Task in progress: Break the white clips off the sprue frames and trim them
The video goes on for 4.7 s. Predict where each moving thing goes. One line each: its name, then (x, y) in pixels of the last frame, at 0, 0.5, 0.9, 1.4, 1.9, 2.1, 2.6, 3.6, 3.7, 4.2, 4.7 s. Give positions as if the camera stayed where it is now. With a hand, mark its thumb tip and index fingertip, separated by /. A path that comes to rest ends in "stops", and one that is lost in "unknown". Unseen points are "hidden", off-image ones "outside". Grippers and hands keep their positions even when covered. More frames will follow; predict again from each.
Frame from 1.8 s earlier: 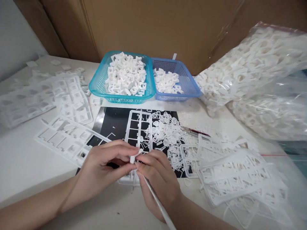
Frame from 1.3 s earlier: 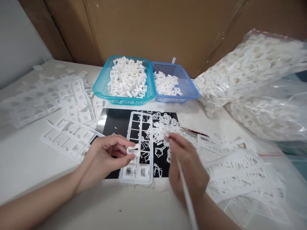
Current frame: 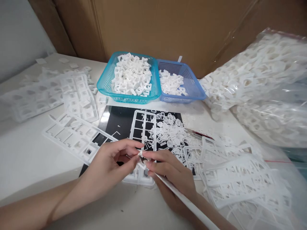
white craft knife: (181, 197) (167, 206) (162, 209) (179, 202) (185, 190) (185, 189) (186, 189) (159, 206) (162, 206) (207, 188) (204, 182)
left hand: (138, 156)/(144, 149) (138, 155)/(144, 149) (137, 155)/(142, 152) (138, 153)/(139, 149) (138, 153)/(139, 150) (138, 153)/(140, 149) (139, 155)/(140, 150) (141, 155)/(142, 150) (143, 158)/(143, 148) (143, 158)/(145, 151) (144, 155)/(137, 153)
right hand: (153, 170)/(145, 169) (146, 166)/(139, 159) (143, 170)/(135, 161) (152, 168)/(145, 165) (153, 166)/(148, 162) (153, 165)/(149, 161) (154, 165)/(149, 161) (149, 169)/(140, 161) (152, 169)/(142, 160) (181, 149)/(181, 139) (161, 162)/(157, 160)

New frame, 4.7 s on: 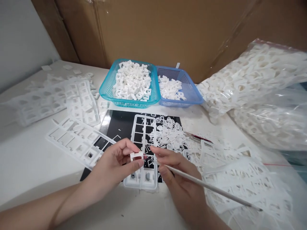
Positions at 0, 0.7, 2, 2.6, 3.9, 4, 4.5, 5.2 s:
white craft knife: (201, 183) (174, 201) (197, 167) (164, 185) (198, 184) (212, 185) (201, 199) (202, 193)
white plastic clip: hidden hidden (138, 161) (137, 161) (141, 155) (146, 157) (149, 162) (148, 163)
left hand: (144, 158)/(137, 157) (142, 162)/(140, 162) (138, 133)/(138, 122) (135, 160)/(138, 161) (138, 149)/(143, 146) (145, 151)/(150, 150) (144, 160)/(155, 155) (142, 170)/(150, 153)
right hand: (161, 165)/(157, 162) (155, 169)/(145, 161) (166, 157)/(166, 162) (150, 166)/(147, 176) (163, 162)/(159, 160) (168, 162)/(164, 160) (159, 180)/(153, 182) (158, 176)/(153, 176)

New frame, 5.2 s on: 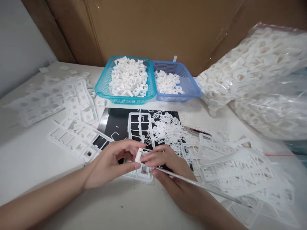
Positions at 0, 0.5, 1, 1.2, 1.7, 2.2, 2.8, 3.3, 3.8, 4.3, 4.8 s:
white craft knife: (194, 183) (199, 183) (182, 192) (178, 194) (160, 208) (192, 190) (180, 195) (157, 209) (214, 177) (200, 152) (182, 170)
white plastic clip: (141, 157) (142, 155) (143, 154) (143, 154) (140, 154) (137, 148) (140, 152) (139, 152) (136, 147) (119, 87) hidden
left hand: (138, 164)/(146, 148) (139, 159)/(140, 150) (141, 159)/(141, 151) (141, 159)/(142, 152) (139, 157)/(139, 151) (139, 154)/(134, 142) (138, 158)/(146, 147) (140, 158)/(145, 149) (136, 149)/(138, 141) (124, 94)/(125, 88) (146, 176)/(150, 166)
right hand: (153, 168)/(147, 169) (172, 147)/(164, 143) (152, 167)/(144, 165) (152, 168)/(143, 167) (146, 169)/(138, 163) (157, 159)/(150, 157) (150, 163)/(141, 163) (144, 162)/(139, 162) (178, 142)/(172, 135) (170, 142)/(168, 142) (163, 153)/(163, 172)

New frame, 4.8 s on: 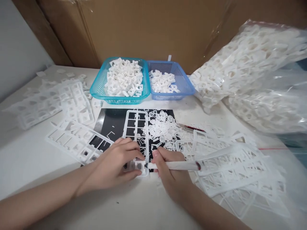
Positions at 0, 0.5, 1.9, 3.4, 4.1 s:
white craft knife: (174, 165) (167, 178) (206, 176) (169, 192) (172, 186)
white plastic clip: (139, 166) (141, 167) (135, 145) (135, 158) (134, 154)
white sprue frame: (136, 141) (136, 141) (139, 151) (137, 149) (137, 149)
left hand: (141, 172)/(144, 163) (141, 171)/(144, 165) (134, 142)/(138, 137) (132, 164)/(140, 152) (131, 159)/(140, 147)
right hand: (155, 150)/(156, 168) (151, 156)/(156, 174) (164, 155)/(155, 154) (145, 169)/(135, 172) (144, 164)/(137, 163)

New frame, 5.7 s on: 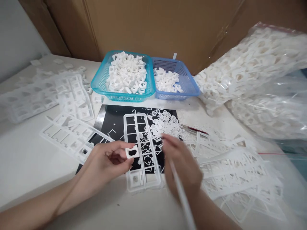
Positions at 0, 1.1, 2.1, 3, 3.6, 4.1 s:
white craft knife: (180, 190) (189, 168) (160, 209) (166, 201) (180, 189) (187, 189)
white plastic clip: (136, 179) (136, 179) (136, 181) (136, 181) (133, 141) (141, 153)
left hand: (133, 158)/(137, 149) (109, 80)/(111, 82) (125, 179)/(135, 187) (140, 184)/(142, 177) (131, 135)/(132, 133) (135, 159)/(146, 145)
right hand: (169, 148)/(161, 140) (159, 157)/(161, 166) (147, 178)/(147, 192) (147, 175)/(150, 190) (148, 176)/(151, 188) (153, 169)/(146, 170)

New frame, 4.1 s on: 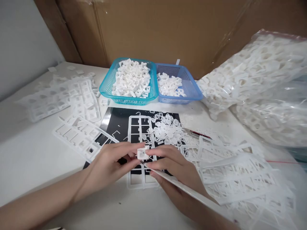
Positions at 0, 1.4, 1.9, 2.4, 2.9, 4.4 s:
white craft knife: (186, 189) hidden (181, 193) (166, 198) (188, 194) (176, 191)
left hand: (137, 159)/(148, 146) (136, 160)/(144, 149) (137, 159)/(146, 149) (136, 160)/(145, 153) (138, 158)/(140, 151) (139, 157)/(145, 147)

